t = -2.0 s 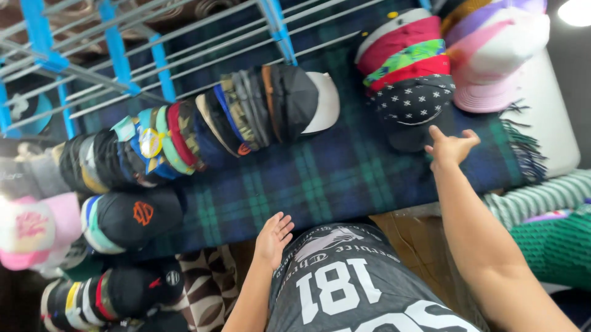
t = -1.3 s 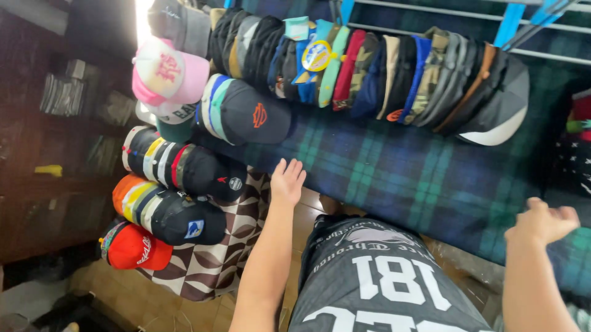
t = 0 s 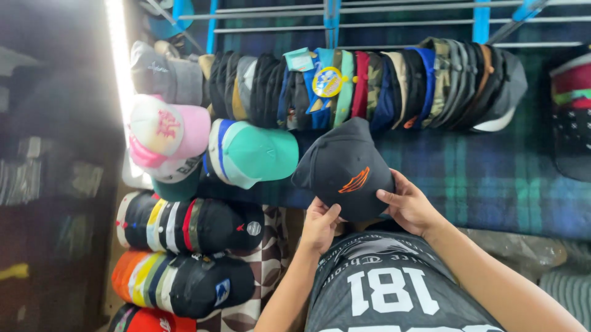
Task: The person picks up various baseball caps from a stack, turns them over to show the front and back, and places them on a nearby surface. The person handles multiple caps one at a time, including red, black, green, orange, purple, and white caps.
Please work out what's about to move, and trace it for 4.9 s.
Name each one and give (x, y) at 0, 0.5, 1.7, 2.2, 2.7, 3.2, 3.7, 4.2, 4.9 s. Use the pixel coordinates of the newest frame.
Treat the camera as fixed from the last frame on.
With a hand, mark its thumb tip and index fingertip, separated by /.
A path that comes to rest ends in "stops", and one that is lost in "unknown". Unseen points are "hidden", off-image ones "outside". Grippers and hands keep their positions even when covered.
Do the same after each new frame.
black cap with orange Harley-Davidson logo: (344, 172) (434, 157) (500, 171) (484, 174) (479, 177) (474, 176) (562, 134) outside outside
left hand: (338, 208)/(334, 199) (405, 193)/(406, 183) (465, 182)/(451, 164) (458, 192)/(438, 176) (454, 194)/(434, 180) (447, 194)/(434, 185) (522, 142)/(517, 122) outside outside
right hand: (376, 193)/(379, 168) (442, 203)/(447, 185) outside outside outside outside outside outside outside

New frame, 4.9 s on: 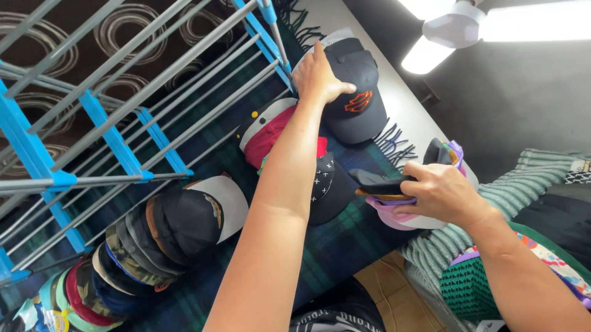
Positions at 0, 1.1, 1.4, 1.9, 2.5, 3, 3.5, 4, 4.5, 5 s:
black cap with orange Harley-Davidson logo: (353, 90) (253, 283) (248, 287) (248, 294) (222, 318) (182, 309) outside outside hidden hidden
black cap with orange Harley-Davidson logo: hidden (220, 283) (211, 292) (213, 307) outside outside outside hidden hidden hidden
bunch of pink, purple, brown and black caps: (411, 192) (346, 110) (334, 108) (347, 106) (322, 117) stops
left hand: (359, 86)/(317, 42) (251, 322)/(228, 316) (245, 328)/(222, 324) outside/(225, 323) outside outside outside outside outside outside
right hand: (393, 212)/(419, 196) (325, 103)/(327, 78) (305, 91)/(310, 44) (301, 107)/(299, 76) (303, 87)/(303, 58) (230, 294)/(231, 258) outside outside unknown

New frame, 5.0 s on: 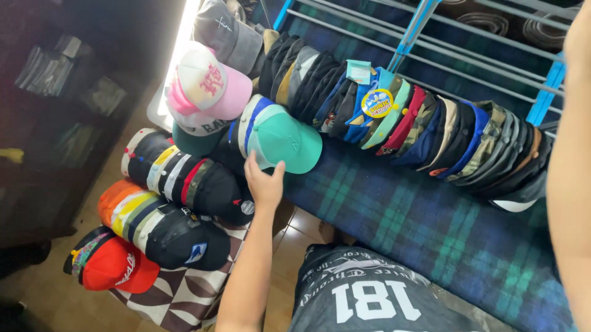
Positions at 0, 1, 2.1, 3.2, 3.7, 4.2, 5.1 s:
mint green mesh cap: (284, 141) (350, 184) (476, 236) outside outside hidden hidden
blue and white trucker cap: (248, 124) (248, 124) (248, 124) (248, 124) (248, 124) (248, 124) (263, 145)
left hand: (283, 166)/(256, 153) (301, 165)/(323, 160) (433, 230)/(462, 229) (438, 253)/(431, 249) (396, 246)/(389, 241) (321, 191)/(324, 191) (271, 181)/(267, 181)

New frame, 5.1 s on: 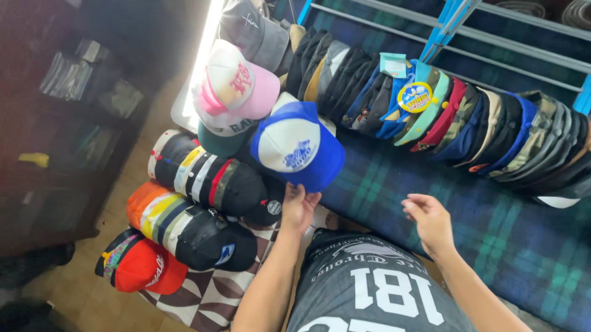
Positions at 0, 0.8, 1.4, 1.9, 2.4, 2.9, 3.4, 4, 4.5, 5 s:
blue and white trucker cap: (295, 146) outside hidden hidden hidden hidden (326, 2) stops
cream Red Sox cap: (284, 101) (284, 101) (284, 101) (292, 118) (317, 139) (417, 172) (552, 211) outside outside outside
left hand: (302, 183)/(297, 183) (298, 209)/(298, 207) (303, 205)/(300, 202) (287, 150)/(269, 147) (300, 152)/(298, 149) (392, 173)/(402, 153) (419, 187)/(440, 181) (470, 229)/(502, 222) (508, 258)/(519, 242) (468, 240)/(475, 229)
right hand: (407, 203)/(410, 195) outside outside (330, 136)/(338, 127) (365, 184)/(367, 151) (425, 192)/(421, 208) (496, 243)/(498, 223) (531, 314)/outside (577, 284)/(572, 276) outside

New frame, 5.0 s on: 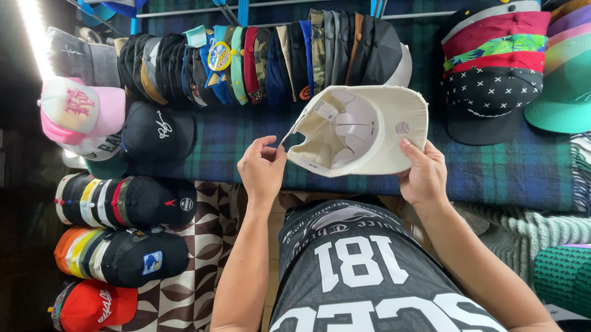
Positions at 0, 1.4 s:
cream Red Sox cap: (358, 131) (332, 117)
left hand: (280, 151)/(276, 140) (277, 127)/(278, 105)
right hand: (403, 140)/(404, 138) (377, 156)/(377, 149)

